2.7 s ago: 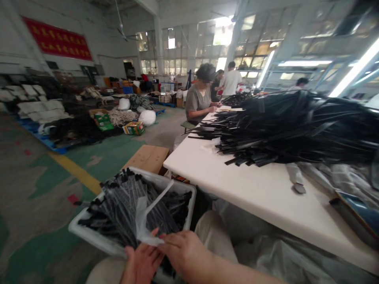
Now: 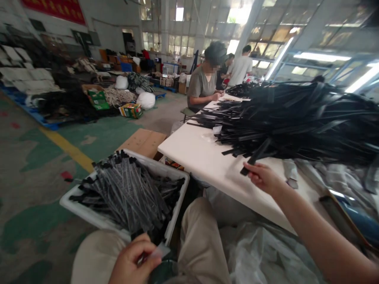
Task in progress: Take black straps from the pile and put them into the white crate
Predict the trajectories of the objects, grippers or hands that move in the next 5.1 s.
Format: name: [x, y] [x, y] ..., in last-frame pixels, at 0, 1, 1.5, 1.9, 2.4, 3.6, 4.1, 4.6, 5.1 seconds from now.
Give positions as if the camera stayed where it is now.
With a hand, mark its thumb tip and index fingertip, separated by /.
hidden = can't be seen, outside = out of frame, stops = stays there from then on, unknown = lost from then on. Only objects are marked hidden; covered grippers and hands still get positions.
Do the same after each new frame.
black strap: [261, 152] [214, 193] [218, 212] [221, 231] [222, 186] [200, 166] [223, 162] [196, 159] [191, 161]
clear plastic sleeve: hidden [158, 262] [162, 268] [163, 271] [165, 239] [129, 268] [115, 268] [141, 223] [131, 245]
right hand: [241, 165]/[246, 171] [166, 255]/[173, 267] [185, 235]/[175, 239] [200, 234]/[188, 237] [200, 183]/[189, 189] [169, 167]/[157, 173] [179, 164]/[165, 172] [159, 177]/[147, 178] [156, 181]/[147, 167]

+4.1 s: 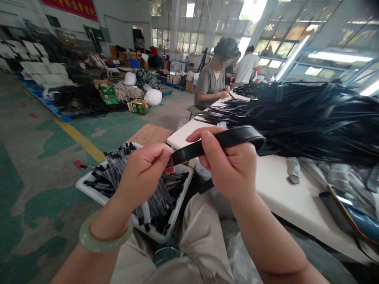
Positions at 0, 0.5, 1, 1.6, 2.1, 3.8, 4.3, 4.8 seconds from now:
black strap: [231, 137] [208, 139] [202, 142] [219, 138] [180, 157] hidden hidden hidden
clear plastic sleeve: [146, 210] [161, 186] [154, 200] [163, 180] [164, 183] hidden hidden hidden
clear plastic sleeve: [221, 125] [221, 125] [221, 125] [221, 125] [221, 125] [221, 125] [190, 161] [149, 207]
right hand: [198, 134]/[185, 143] [179, 149]/[167, 151] [174, 155]/[165, 146] [224, 127]/[218, 134] [179, 150]/[185, 152] [165, 197]/[166, 199] unknown

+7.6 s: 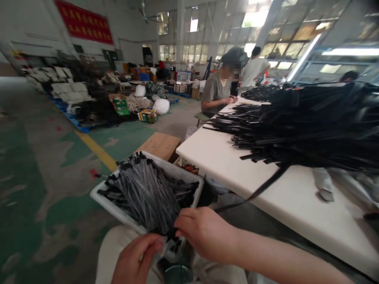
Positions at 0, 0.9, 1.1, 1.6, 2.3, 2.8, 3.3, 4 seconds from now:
black strap: [252, 197] [235, 197] [232, 211] [235, 224] [194, 237] [186, 220] [184, 207] hidden
clear plastic sleeve: [166, 248] [166, 252] [158, 255] [138, 263] [126, 243] hidden hidden hidden
left hand: [158, 242]/[161, 244] [168, 251]/[170, 258] [175, 260]/[180, 266] [174, 252]/[177, 261] [176, 227]/[173, 241] [180, 205]/[172, 219] [178, 192]/[174, 205] [195, 218]/[194, 177]
right hand: [177, 236]/[180, 236] [192, 241]/[198, 241] [195, 259]/[198, 257] [208, 249]/[206, 252] [202, 234]/[211, 245] [202, 219]/[216, 235] [200, 213]/[203, 226] [177, 204]/[185, 217]

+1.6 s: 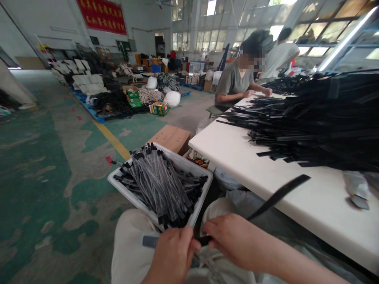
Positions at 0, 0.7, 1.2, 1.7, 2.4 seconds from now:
black strap: [249, 219] [205, 225] [199, 209] [197, 196] hidden
clear plastic sleeve: [152, 241] [141, 222] hidden hidden hidden
left hand: [185, 237]/[187, 245] [187, 215]/[184, 227] [193, 194]/[184, 207] [192, 181]/[186, 194] [216, 206]/[209, 168]
right hand: [218, 238]/[216, 241] [214, 223]/[223, 235] [215, 210]/[230, 226] [215, 203]/[217, 216] [193, 192]/[201, 205]

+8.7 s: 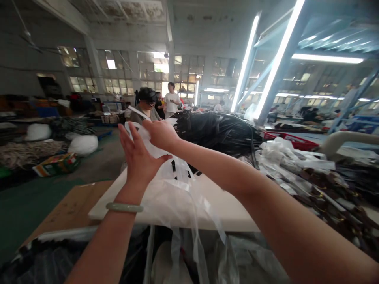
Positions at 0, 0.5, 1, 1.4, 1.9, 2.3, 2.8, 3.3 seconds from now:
bunch of clear plastic sleeves: [169, 180] [165, 170] [159, 192] [164, 180] [163, 186] [167, 189] [164, 177] hidden
right hand: [152, 134]/[146, 129] [151, 149]/[151, 143] [166, 196]/[166, 198] [150, 191]/[151, 188] [165, 170]/[159, 185] [178, 172]/[164, 162] [170, 157]/[169, 154] [173, 165]/[168, 158]

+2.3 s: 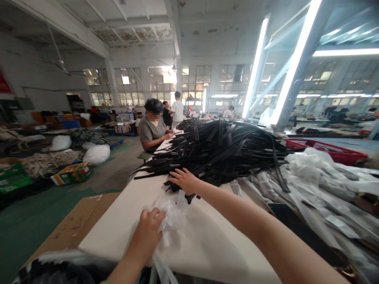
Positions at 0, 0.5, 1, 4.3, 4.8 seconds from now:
bunch of clear plastic sleeves: [169, 216] [168, 198] hidden [169, 196] [169, 196]
left hand: [154, 230]/[167, 214] [154, 209]/[161, 199] unknown
right hand: [185, 190]/[169, 178] [176, 171]/[175, 167] [179, 181]/[173, 173] outside [210, 209]/[206, 202]

